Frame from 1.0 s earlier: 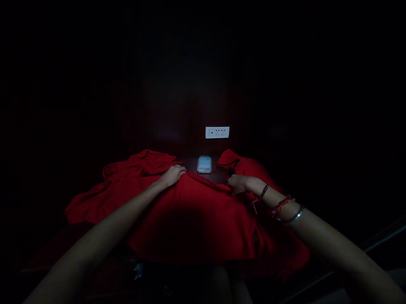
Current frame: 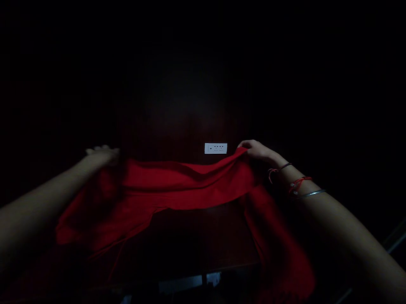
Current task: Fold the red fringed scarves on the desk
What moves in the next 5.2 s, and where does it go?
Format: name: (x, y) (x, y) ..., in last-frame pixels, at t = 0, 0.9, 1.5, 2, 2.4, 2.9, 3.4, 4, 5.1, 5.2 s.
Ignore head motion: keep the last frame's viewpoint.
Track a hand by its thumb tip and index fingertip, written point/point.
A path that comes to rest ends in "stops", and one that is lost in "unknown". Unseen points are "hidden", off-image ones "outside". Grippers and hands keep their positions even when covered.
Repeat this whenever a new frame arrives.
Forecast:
red fringed scarf: (171, 186) (199, 183) (193, 172) (196, 186) (188, 198) (182, 209) (188, 213) (191, 217) (197, 181) (197, 184)
right hand: (243, 153)/(239, 151) (262, 152)/(264, 149) (261, 150)/(262, 148) (264, 145)/(269, 145) unknown

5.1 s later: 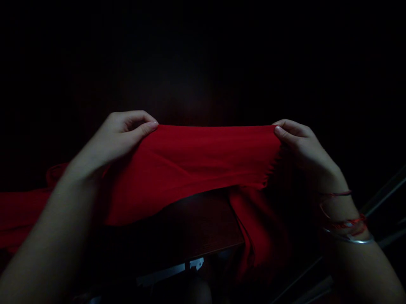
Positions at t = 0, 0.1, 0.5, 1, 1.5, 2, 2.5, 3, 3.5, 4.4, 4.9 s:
red fringed scarf: (171, 165) (172, 168) (178, 196) (170, 193) (159, 194) (160, 194) (160, 194) (161, 201) (171, 205) (156, 198) (151, 197)
left hand: (157, 124)/(160, 130) (158, 125)/(161, 132) (189, 170)/(191, 165) (204, 201)/(218, 197) (198, 187)/(205, 185) (202, 200)/(204, 197) (206, 199)/(215, 185) (217, 193)/(217, 179) unknown
right hand: (273, 129)/(267, 133) (271, 128)/(266, 133) (236, 160)/(237, 162) (230, 196)/(225, 190) (230, 193)/(225, 191) unknown

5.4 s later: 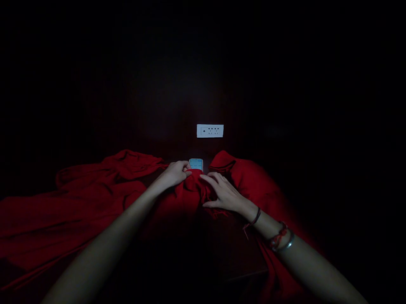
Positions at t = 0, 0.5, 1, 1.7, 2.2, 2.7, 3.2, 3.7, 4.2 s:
red fringed scarf: (168, 203) (170, 206) (168, 205) (155, 202) stops
left hand: (189, 173)/(190, 173) (191, 171)/(193, 171) (186, 176)/(189, 177) (207, 183)/(208, 183) (209, 184)/(207, 182) (209, 182)/(209, 182) (209, 186)/(211, 176) (210, 183)/(210, 171) (212, 185)/(214, 171)
right hand: (205, 205)/(201, 175) (207, 188)/(210, 185) (223, 174)/(221, 167) (215, 181)/(213, 175) (216, 180)/(215, 180) (216, 182)/(217, 180) (214, 184)/(214, 179) (215, 181)/(216, 180) (218, 180)/(218, 178)

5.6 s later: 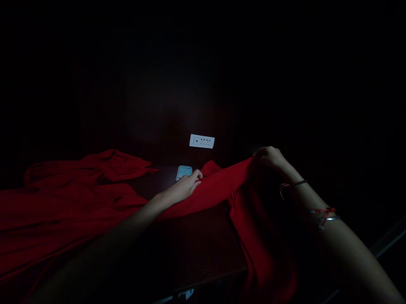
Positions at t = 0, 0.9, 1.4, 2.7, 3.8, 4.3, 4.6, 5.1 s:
red fringed scarf: (181, 205) (179, 206) (178, 207) (177, 203) (170, 201) (166, 200) (155, 206) (152, 211)
left hand: (201, 183)/(204, 180) (201, 183)/(200, 183) (199, 190)/(199, 186) (198, 188)/(199, 186) (177, 188)/(177, 184) (173, 185)/(174, 183) (168, 202)/(173, 207) (162, 230)/(170, 232)
right hand: (256, 158)/(253, 157) (258, 157)/(253, 156) (257, 160)/(253, 160) (267, 154)/(261, 151) (268, 156)/(262, 153) (265, 161)/(260, 160) (266, 180)/(262, 175) (274, 196)/(271, 193)

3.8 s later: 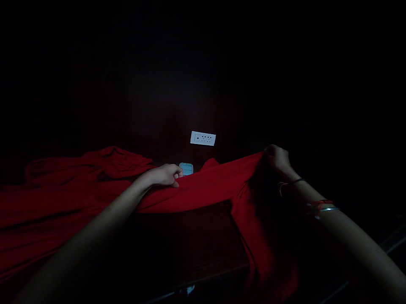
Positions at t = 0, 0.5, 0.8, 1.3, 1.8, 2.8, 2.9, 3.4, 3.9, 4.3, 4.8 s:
red fringed scarf: (171, 198) (168, 198) (157, 203) (154, 208) (171, 131) (159, 230) (164, 228) (157, 212) (160, 213) (157, 212) (156, 211)
left hand: (178, 186)/(179, 182) (175, 183)/(175, 180) (170, 200)/(175, 205) (164, 227)/(172, 229) (137, 105)/(131, 105) unknown
right hand: (270, 154)/(264, 151) (267, 159)/(262, 158) (268, 177)/(263, 173) (275, 194)/(272, 190) (249, 126)/(248, 124) (269, 208)/(263, 205) (253, 193)/(249, 190) (236, 178)/(235, 179) (245, 174)/(247, 172) (233, 171)/(230, 169) (216, 198)/(215, 185)

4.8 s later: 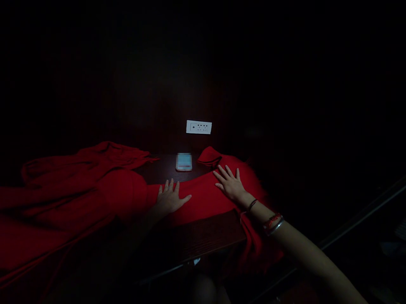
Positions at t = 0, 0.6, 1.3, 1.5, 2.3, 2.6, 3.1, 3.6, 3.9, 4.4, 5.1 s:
red fringed scarf: (159, 200) (156, 199) (145, 198) (145, 198) (145, 198) (145, 197) (154, 200) (154, 202) (159, 208) (164, 201) (165, 201)
left hand: (191, 196)/(177, 182) (186, 193)/(187, 182) (180, 189)/(176, 180) (178, 188)/(174, 180) (176, 194)/(175, 184) (178, 195)/(175, 183) (177, 196)/(178, 186) (177, 195)/(177, 184) (178, 186)/(178, 180) (187, 182)/(187, 181) (187, 179)/(188, 176)
right hand: (216, 185)/(214, 173) (203, 193)/(198, 181) (205, 185)/(206, 172) (183, 189)/(185, 177) unknown

